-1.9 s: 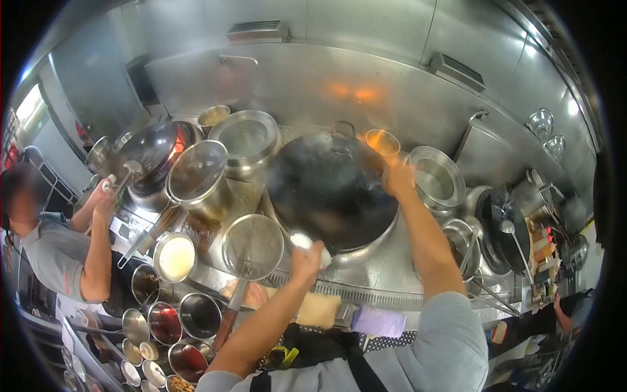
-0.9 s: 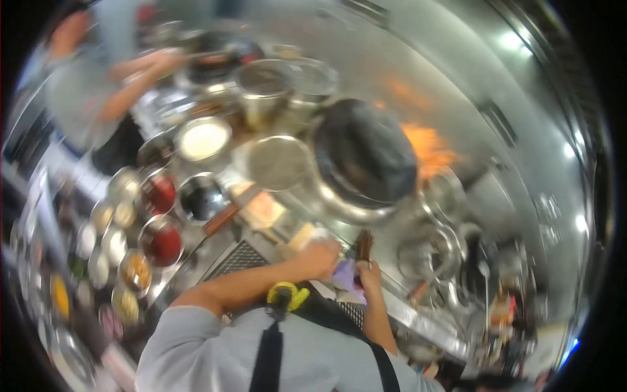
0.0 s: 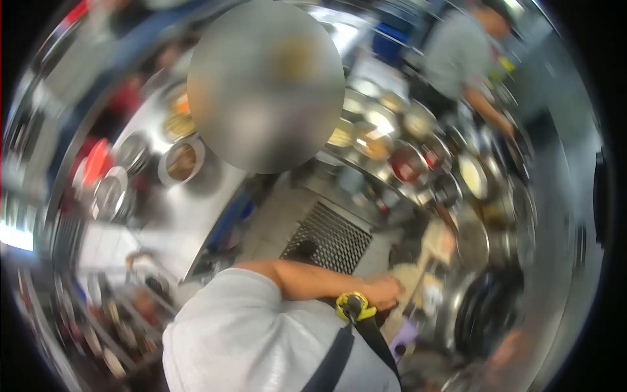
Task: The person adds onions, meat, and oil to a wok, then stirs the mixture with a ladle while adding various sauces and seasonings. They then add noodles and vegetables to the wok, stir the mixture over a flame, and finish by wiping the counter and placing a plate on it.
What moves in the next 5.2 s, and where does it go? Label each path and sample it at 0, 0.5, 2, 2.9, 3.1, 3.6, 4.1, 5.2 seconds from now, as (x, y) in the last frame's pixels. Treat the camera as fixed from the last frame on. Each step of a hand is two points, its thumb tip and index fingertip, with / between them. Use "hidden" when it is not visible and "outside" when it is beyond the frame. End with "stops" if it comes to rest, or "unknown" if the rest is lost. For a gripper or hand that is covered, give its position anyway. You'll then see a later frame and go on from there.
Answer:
steel ladle with wooden grip: outside outside (485, 347) (474, 330) stops
handful of sliced red onion: hidden hidden hidden hidden (305, 122) (294, 105) (478, 231) hidden
left hand: (390, 305)/(396, 297) (408, 336)/(419, 332) (434, 299)/(442, 296) (314, 116)/(318, 113) (312, 112)/(315, 109) (305, 97)/(307, 95) (513, 249)/(512, 248) (276, 136)/(277, 137)
right hand: (432, 366)/(440, 370) outside (462, 354)/(470, 357) (425, 281)/(433, 280) (410, 281)/(417, 280) (387, 318)/(398, 315) (366, 321)/(382, 316) (368, 307)/(376, 304)

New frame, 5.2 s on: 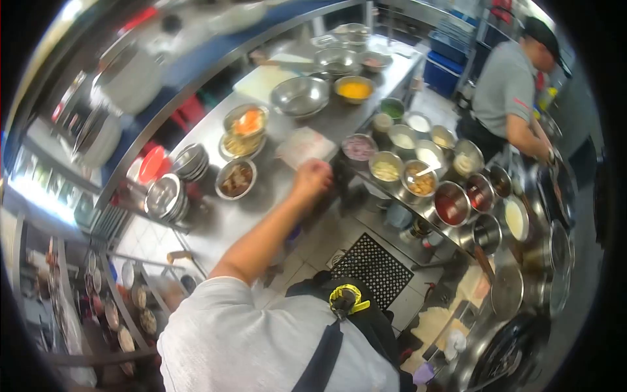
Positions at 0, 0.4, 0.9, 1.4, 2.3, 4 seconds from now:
steel ladle with wooden grip: (492, 377) (492, 377) (492, 377) (488, 385) outside outside
steel bowl for sliced meat: (236, 179) (240, 180) (309, 186) (484, 257) (527, 352) (277, 182)
portion of sliced meat: (236, 180) (240, 181) (308, 186) (483, 256) (523, 357) (505, 369)
left hand: (327, 168)/(328, 168) (218, 184)/(215, 187) (289, 189)/(284, 187) (476, 247)/(471, 247) (532, 347)/(533, 345) (282, 186)/(285, 191)
right hand: (392, 343)/(401, 341) (391, 327)/(401, 324) (423, 335)/(440, 331) outside outside outside

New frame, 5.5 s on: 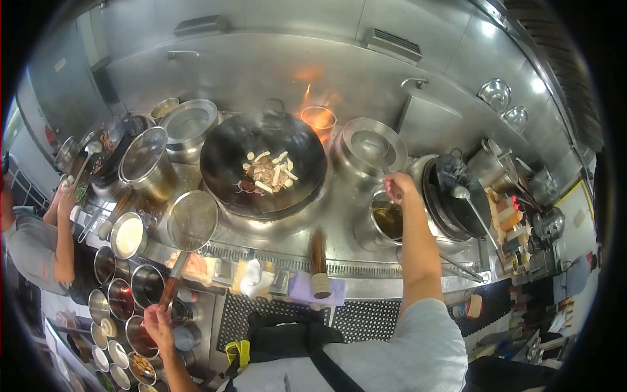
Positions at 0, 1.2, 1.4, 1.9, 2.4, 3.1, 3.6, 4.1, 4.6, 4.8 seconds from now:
steel ladle with wooden grip: (382, 171) (324, 176) (368, 166) (385, 165) (315, 179) (262, 184) (282, 201) (290, 186) (284, 191) (198, 259)
portion of sliced meat: (270, 171) (269, 173) (264, 173) (265, 168) (262, 171) (256, 175) (256, 179) (261, 174) stops
left hand: (159, 308)/(160, 307) (258, 218)/(252, 221) (260, 216)/(255, 219) (265, 215)/(259, 219) (264, 218)/(258, 221) (208, 310)/(207, 302) (226, 334)/(223, 327) (231, 353)/(225, 346) (175, 374)/(169, 370) (138, 360)/(134, 359)
right hand: (388, 179)/(387, 177) (330, 226)/(341, 201) (371, 202)/(375, 183) (386, 181)/(386, 176) (325, 219)/(335, 199) (281, 226)/(281, 201) (308, 240)/(303, 216) (313, 226)/(307, 204) (326, 251)/(321, 219) (267, 308)/(256, 273)

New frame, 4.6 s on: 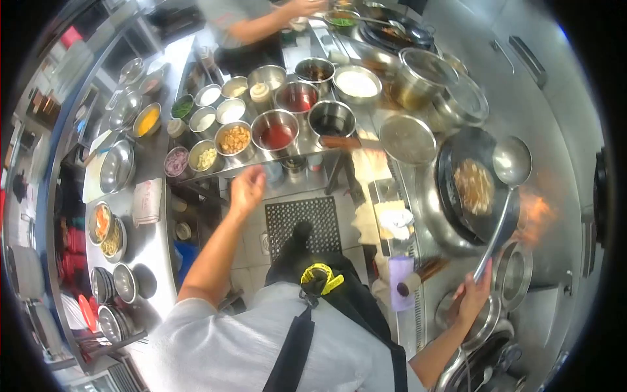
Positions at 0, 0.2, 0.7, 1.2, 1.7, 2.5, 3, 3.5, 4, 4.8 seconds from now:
steel ladle with wooden grip: (501, 218) (435, 166) (310, 111) (316, 105) (460, 170) (498, 243) (486, 221) (444, 171) (348, 136) (354, 127)
sauce squeeze bottle: (261, 95) (261, 95) (260, 93) (230, 69) (405, 107) (465, 142) (418, 103) (265, 67) (259, 96) hidden
left hand: (264, 176)/(262, 168) (254, 132)/(250, 127) (270, 99)/(250, 88) (249, 76)/(227, 60) (404, 127)/(400, 92) (463, 166)/(492, 126) (437, 139)/(439, 88) (282, 72)/(255, 48) (270, 100)/(249, 79) (301, 74)/(300, 68)
right hand: (467, 275)/(487, 258) (427, 249)/(441, 225) (323, 162)/(329, 140) (346, 138)/(340, 133) (447, 236)/(452, 214) (475, 271)/(482, 260) (465, 256)/(480, 239) (438, 247)/(450, 226) (364, 191)/(370, 171) (356, 182)/(369, 171)

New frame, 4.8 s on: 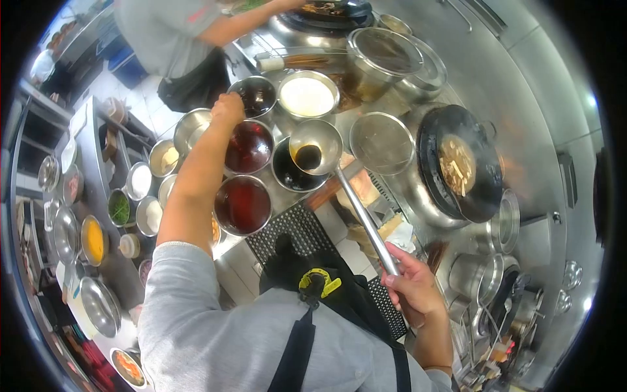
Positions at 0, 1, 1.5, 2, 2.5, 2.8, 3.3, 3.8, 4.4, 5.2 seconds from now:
steel ladle with wooden grip: (354, 199) (351, 197) (322, 160) (347, 151) (481, 211) (475, 207) (491, 208) (495, 213) (489, 195) (491, 202)
left hand: (236, 109)/(232, 100) (222, 105)/(219, 112) (217, 112)/(210, 116) (220, 120)/(214, 126) (279, 107)/(270, 102) (432, 196)/(436, 189) (468, 219)/(468, 214) (461, 217)/(454, 213) (461, 217)/(454, 215) (436, 248)/(448, 238)
right hand: (387, 282)/(387, 249) (390, 278)/(386, 245) (350, 200)/(334, 178) (382, 185)/(365, 169) (475, 249)/(481, 230) (466, 234)/(475, 216) (470, 248)/(482, 231) (478, 250)/(487, 234) (475, 226)/(482, 213) (479, 258)/(484, 239)

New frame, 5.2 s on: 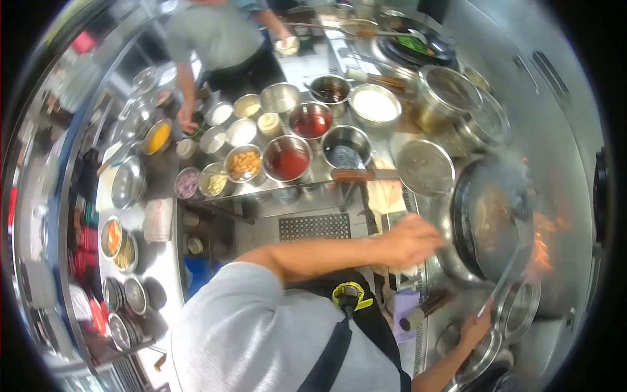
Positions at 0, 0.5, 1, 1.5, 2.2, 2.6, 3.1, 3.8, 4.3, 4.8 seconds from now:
steel ladle with wooden grip: (510, 260) (512, 235) (507, 223) (501, 209) (527, 272) (531, 239) (482, 154) (422, 127) (256, 144) (249, 137)
small metal seasoning spoon: hidden (203, 128) (203, 128) (203, 128) (203, 128) (203, 128) (203, 128) (204, 132) (194, 136) (202, 142)
left hand: (427, 253)/(442, 244) (206, 155)/(205, 154) (120, 204)/(112, 206) (247, 198)/(245, 185) (323, 241)/(329, 232) (290, 223)/(292, 211) (197, 159)/(199, 159) (201, 121)/(201, 121) (196, 145)/(197, 148) (197, 147)/(200, 151)
right hand: (477, 318)/(491, 300) (492, 287)/(490, 265) (527, 180)/(527, 185) (500, 225)/(495, 219) (481, 312)/(498, 304) (481, 283)/(497, 274) (455, 247)/(468, 215) (374, 278)/(406, 239) (254, 218)/(271, 209) (253, 192)/(269, 180)

